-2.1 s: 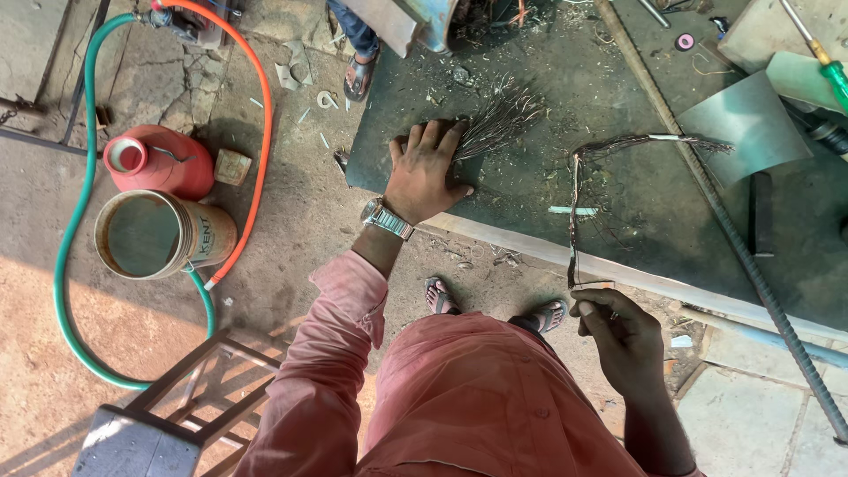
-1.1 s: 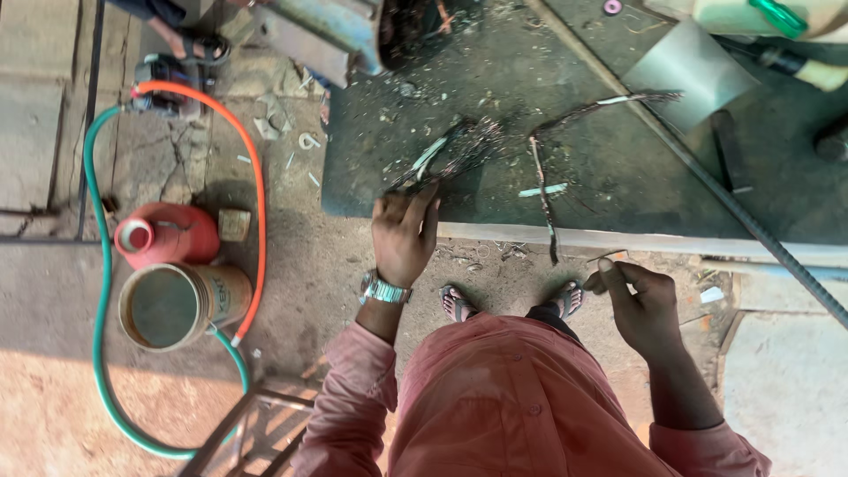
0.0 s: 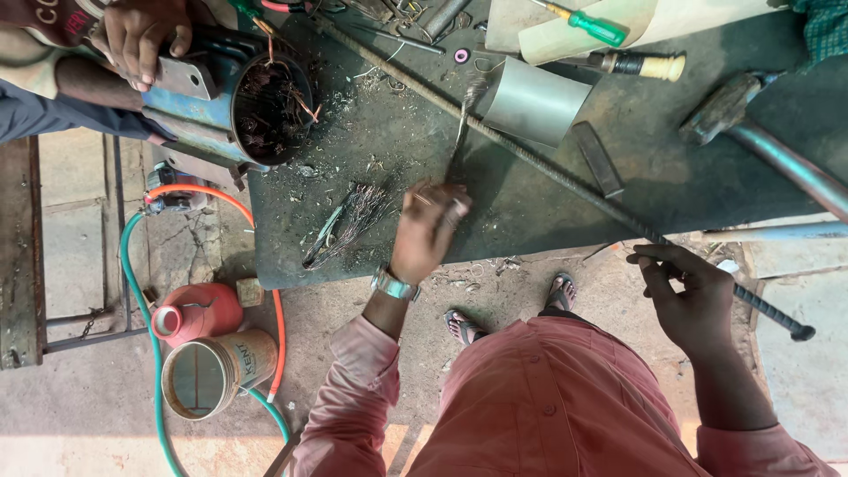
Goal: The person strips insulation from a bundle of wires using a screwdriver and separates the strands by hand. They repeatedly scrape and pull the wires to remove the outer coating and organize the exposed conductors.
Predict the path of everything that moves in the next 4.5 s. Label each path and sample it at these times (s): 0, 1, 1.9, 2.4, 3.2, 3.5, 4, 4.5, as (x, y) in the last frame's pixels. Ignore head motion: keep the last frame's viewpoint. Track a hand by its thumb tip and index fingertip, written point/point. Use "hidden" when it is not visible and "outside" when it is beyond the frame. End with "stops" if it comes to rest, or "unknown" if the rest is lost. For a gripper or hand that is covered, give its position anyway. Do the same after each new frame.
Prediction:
long bent copper wire bundle: (448, 186) (488, 282) (503, 282) (516, 296) stops
left hand: (461, 206)/(468, 201) (379, 231)/(403, 232) (465, 267)/(462, 239) (450, 269)/(439, 249) (436, 261)/(432, 227) (437, 257)/(424, 227) (448, 258)/(435, 233) (452, 260)/(440, 237)
right hand: (644, 261)/(637, 249) (540, 230)/(522, 223) (566, 251)/(549, 246) (575, 239)/(560, 243) (570, 235)/(554, 238) (568, 234)/(554, 239) (563, 238)/(551, 240) (563, 242)/(551, 244)

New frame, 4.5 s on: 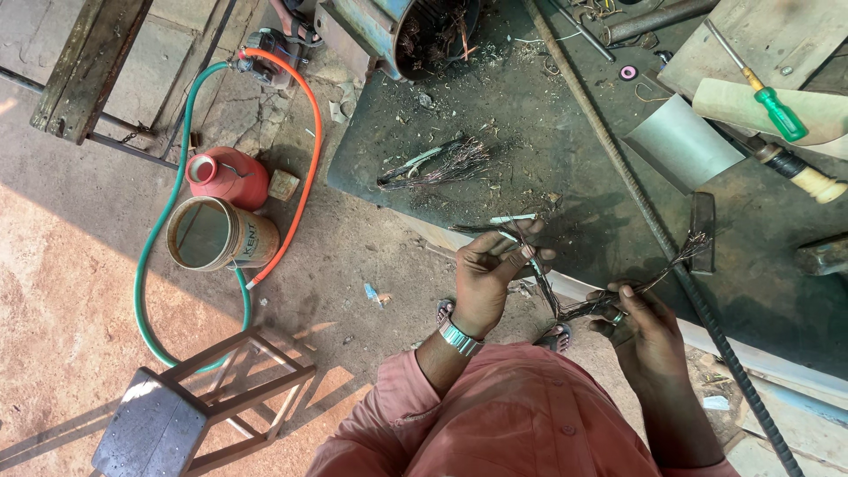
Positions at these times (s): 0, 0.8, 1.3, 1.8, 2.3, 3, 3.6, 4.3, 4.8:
long bent copper wire bundle: (560, 314) (565, 313) (580, 302) (581, 298) (584, 303) (584, 305) (587, 307) (573, 306) (574, 307)
left hand: (528, 253)/(528, 226) (519, 247)/(521, 209) (545, 291)/(543, 250) (545, 295)/(550, 260) (538, 285)/(550, 270) (545, 280)/(548, 278) (550, 295)/(548, 279) (549, 302)/(556, 268) (552, 298)/(560, 269)
right hand: (629, 294)/(614, 290) (637, 294)/(621, 289) (658, 291)/(643, 283) (658, 297)/(643, 285) (658, 295)/(645, 284) (660, 292)/(646, 281) (662, 294)/(645, 285) (652, 293)/(635, 283) (648, 287)/(629, 281)

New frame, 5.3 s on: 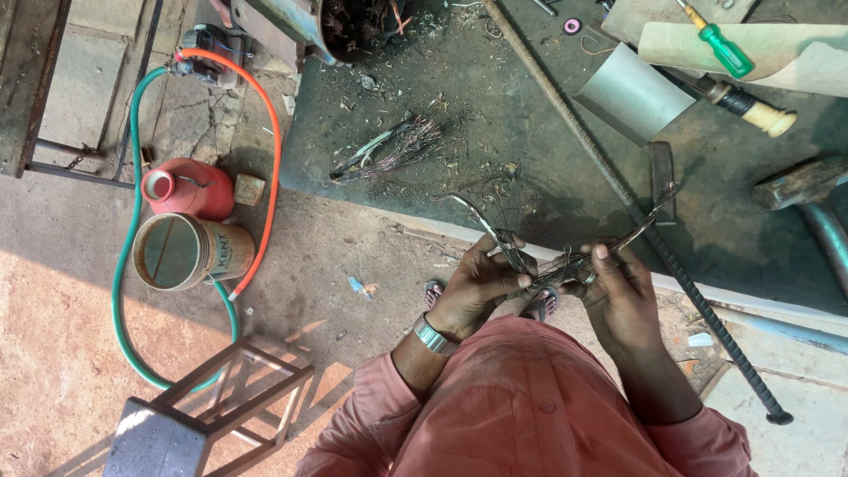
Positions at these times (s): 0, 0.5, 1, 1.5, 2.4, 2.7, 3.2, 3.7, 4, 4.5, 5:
long bent copper wire bundle: (537, 282) (531, 280) (528, 268) (520, 276) (406, 278) (360, 269) (310, 266) (329, 264) (350, 254) (409, 249) (490, 236)
left hand: (524, 282)/(523, 243) (516, 280)/(513, 245) (502, 276)/(503, 271) (500, 277)/(499, 279) (419, 292)/(411, 248) (377, 280)/(366, 255) (307, 260)/(312, 258) (317, 260)/(330, 257) (353, 252)/(361, 249) (421, 256)/(421, 237) (507, 255)/(497, 222)
right hand: (605, 252)/(588, 249) (581, 269)/(572, 252) (654, 252)/(645, 231) (646, 249)/(628, 247) (510, 226)/(496, 215) (444, 204)/(433, 194) (370, 201)/(362, 195) (399, 198)/(390, 201) (420, 206)/(407, 199) (480, 243)/(479, 230) (572, 246)/(578, 235)

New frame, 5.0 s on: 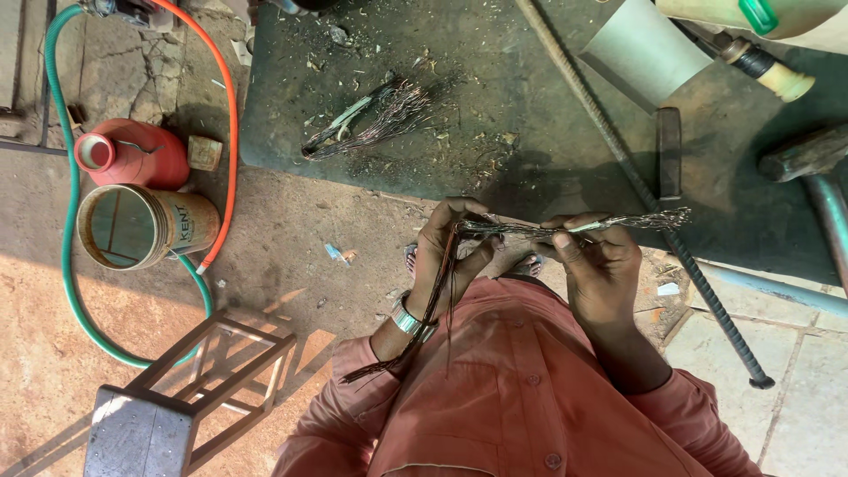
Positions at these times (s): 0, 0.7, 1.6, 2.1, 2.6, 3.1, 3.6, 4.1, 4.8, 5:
long bent copper wire bundle: (477, 229) (501, 231) (512, 237) (423, 218) (424, 210) (438, 208) (462, 208) (469, 208) (438, 202) (438, 212)
green-handled screwdriver: (755, 11) (755, 11) (755, 11) outside outside outside outside outside outside hidden
left hand: (496, 247)/(484, 214) (486, 240)/(474, 220) (494, 251)/(498, 239) (404, 236)/(428, 247) (430, 253)/(440, 246) (449, 238)/(457, 235) (477, 222)/(474, 213) (483, 222)/(486, 218) (438, 203)/(454, 206) (424, 201)/(439, 199)
right hand: (563, 238)/(570, 226) (596, 238)/(599, 226) (555, 244)/(557, 221) (717, 25)/(744, 1) outside (539, 186)/(529, 176) (504, 272)/(505, 238) (499, 262)/(500, 220) (522, 248)/(507, 226) (518, 258)/(503, 230)

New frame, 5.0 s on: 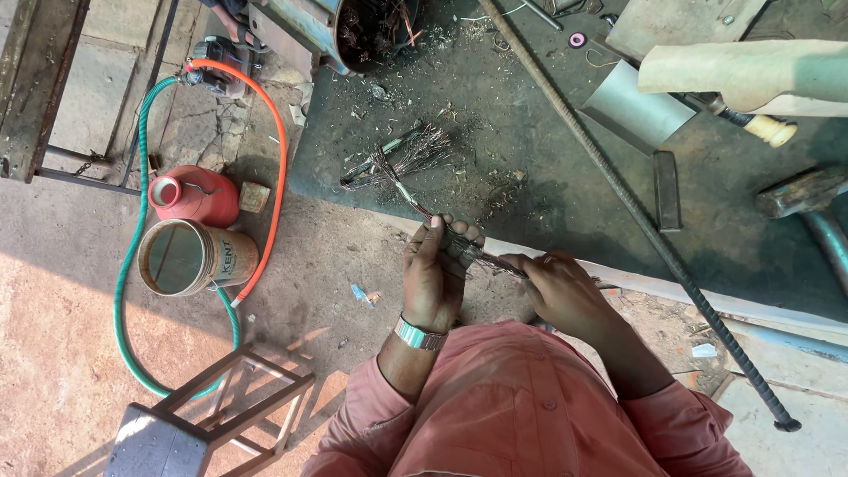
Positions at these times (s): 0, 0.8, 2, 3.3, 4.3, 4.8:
long bent copper wire bundle: (448, 235) (456, 230) (599, 231) (559, 225) (486, 217) (525, 226)
long steel rebar rod: (610, 172) (610, 172) (610, 172) (610, 172) (607, 144) (612, 158)
curved grey sheet: (637, 107) (637, 107) (637, 107) (637, 107) (606, 104) (611, 111)
short flat dark metal bar: (666, 191) (666, 191) (666, 191) (666, 191) (652, 173) (652, 185)
left hand: (434, 222)/(447, 220) (449, 221)/(461, 213) (561, 265)/(565, 267) (550, 250)/(543, 256) (484, 244)/(482, 258) (520, 250)/(506, 221)
right hand: (521, 282)/(508, 256) (539, 295)/(534, 238) (581, 265)/(573, 256) (689, 256)/(691, 216) (699, 234)/(697, 218) outside

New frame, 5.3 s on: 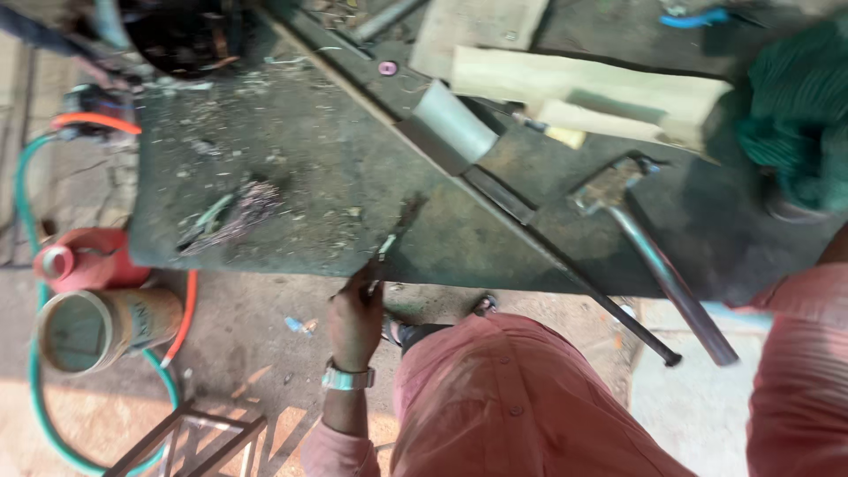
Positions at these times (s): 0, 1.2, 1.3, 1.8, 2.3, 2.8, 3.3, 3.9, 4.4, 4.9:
long bent copper wire bundle: (382, 258) (385, 253) (384, 257) (378, 255) (374, 246) (357, 248) stops
yellow-handled screwdriver: hidden hidden hidden hidden hidden (516, 253) (449, 247) (444, 243) (449, 244) (463, 245)
green checked cloth: (798, 113) (742, 68) (742, 68) (742, 68) (742, 68) (742, 68) (742, 68) (742, 68) hidden hidden
left hand: (379, 282)/(370, 263) (384, 286)/(373, 259) (383, 287)/(373, 261) (375, 288)/(367, 270) (370, 276)/(363, 269) (357, 275)/(355, 265) stops

